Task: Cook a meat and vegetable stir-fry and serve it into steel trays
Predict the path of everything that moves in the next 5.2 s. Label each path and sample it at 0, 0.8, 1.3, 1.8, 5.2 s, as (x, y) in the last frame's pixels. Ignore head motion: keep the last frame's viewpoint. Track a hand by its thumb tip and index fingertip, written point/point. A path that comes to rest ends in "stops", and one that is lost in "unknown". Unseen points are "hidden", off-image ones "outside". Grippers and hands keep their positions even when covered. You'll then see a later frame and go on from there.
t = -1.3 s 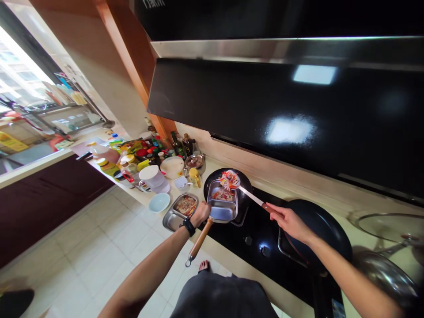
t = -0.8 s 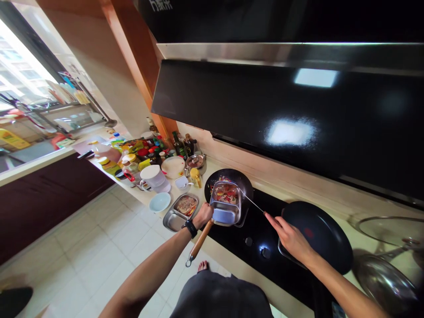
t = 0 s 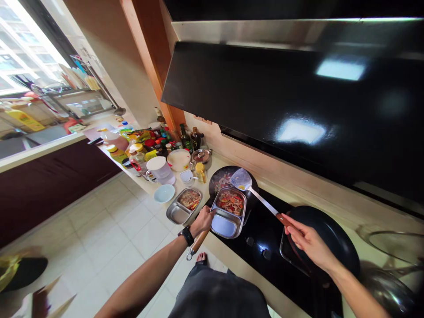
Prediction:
divided steel tray: (228, 213) (222, 254) (219, 252) (217, 253) hidden
metal spatula with wooden handle: (262, 201) (263, 202) (264, 203) (232, 195) (240, 199)
left hand: (214, 210)/(213, 216) (208, 243)/(208, 232) (208, 242)/(213, 239) (206, 242)/(212, 236) unknown
right hand: (288, 227)/(281, 214) (276, 221)/(271, 211) (278, 220)/(271, 212) (233, 202)/(232, 198) (249, 209)/(246, 206)

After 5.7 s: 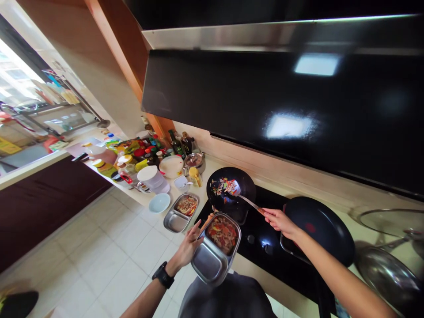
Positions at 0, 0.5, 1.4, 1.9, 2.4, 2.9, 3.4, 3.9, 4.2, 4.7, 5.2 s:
divided steel tray: (216, 248) (222, 201) hidden hidden (224, 215) (214, 249) (214, 251) stops
metal spatula with wooden handle: (249, 202) (256, 193) (259, 200) (255, 207) (260, 197) (248, 206) (234, 200) (249, 190) (242, 187) (234, 194) (243, 197)
left hand: (205, 237)/(206, 234) (214, 196)/(211, 205) unknown
right hand: (261, 213)/(258, 209) (278, 211)/(272, 202) (287, 226)/(276, 210) (278, 233)/(271, 218) (277, 228)/(274, 217) (265, 209)/(261, 207) (248, 200)/(246, 199) (261, 196)/(260, 193) (253, 193)/(251, 192) (243, 205)/(243, 200) (258, 210)/(256, 201)

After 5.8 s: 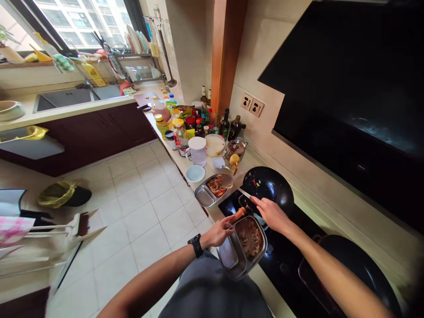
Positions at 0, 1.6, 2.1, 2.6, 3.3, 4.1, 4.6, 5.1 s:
metal spatula with wooden handle: (244, 193) (282, 197) (278, 191) (278, 204) (277, 204) (300, 212) (274, 201) (289, 208)
right hand: (260, 207)/(251, 198) (300, 206)/(294, 203) (295, 210)/(285, 202) (299, 233)/(285, 213) (306, 230)/(291, 213) (318, 212)/(314, 215) (294, 214)/(287, 210) (307, 228)/(299, 220)

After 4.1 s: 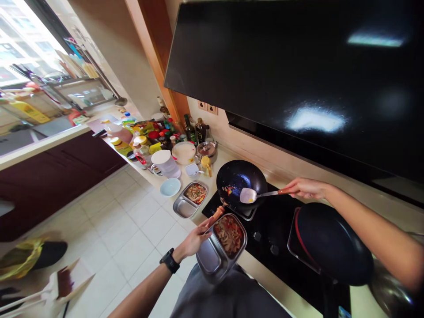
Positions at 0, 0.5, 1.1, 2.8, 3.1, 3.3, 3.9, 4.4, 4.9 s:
divided steel tray: (222, 247) (222, 246) (224, 243) (235, 206) (236, 196) (237, 196) (236, 199) (228, 249) (229, 249)
metal spatula with wooden handle: (267, 194) (248, 191) (261, 193) (279, 191) (277, 204) (280, 205) (280, 198) (266, 202) (246, 193)
left hand: (214, 233)/(219, 225) (215, 232)/(219, 224) (216, 230)/(219, 225) (227, 201)/(222, 207) (227, 192)/(226, 196) (227, 193)/(226, 195) (225, 195)/(222, 200) (215, 239)/(215, 250) unknown
right hand: (280, 190)/(280, 194) (266, 197)/(261, 195) (277, 207)/(272, 202) (302, 215)/(295, 205) (305, 232)/(297, 216) (308, 237)/(299, 221) (310, 232)/(303, 217) (283, 211)/(280, 210) (262, 198)/(259, 198)

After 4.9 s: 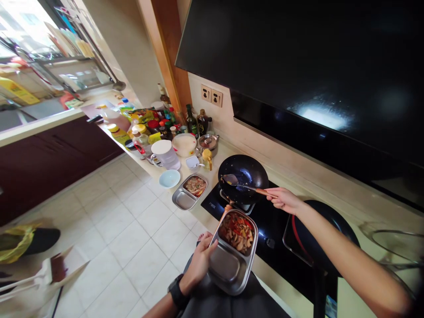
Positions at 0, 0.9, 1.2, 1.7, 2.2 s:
divided steel tray: (230, 241) (231, 241) (229, 239) (227, 239) (223, 234)
metal spatula with wooden handle: (248, 187) (256, 190) (261, 192) (251, 196) (247, 198)
right hand: (265, 193)/(261, 193) (268, 218)/(265, 206) (270, 218)/(268, 205) (265, 214)/(264, 207) (262, 215)/(259, 208)

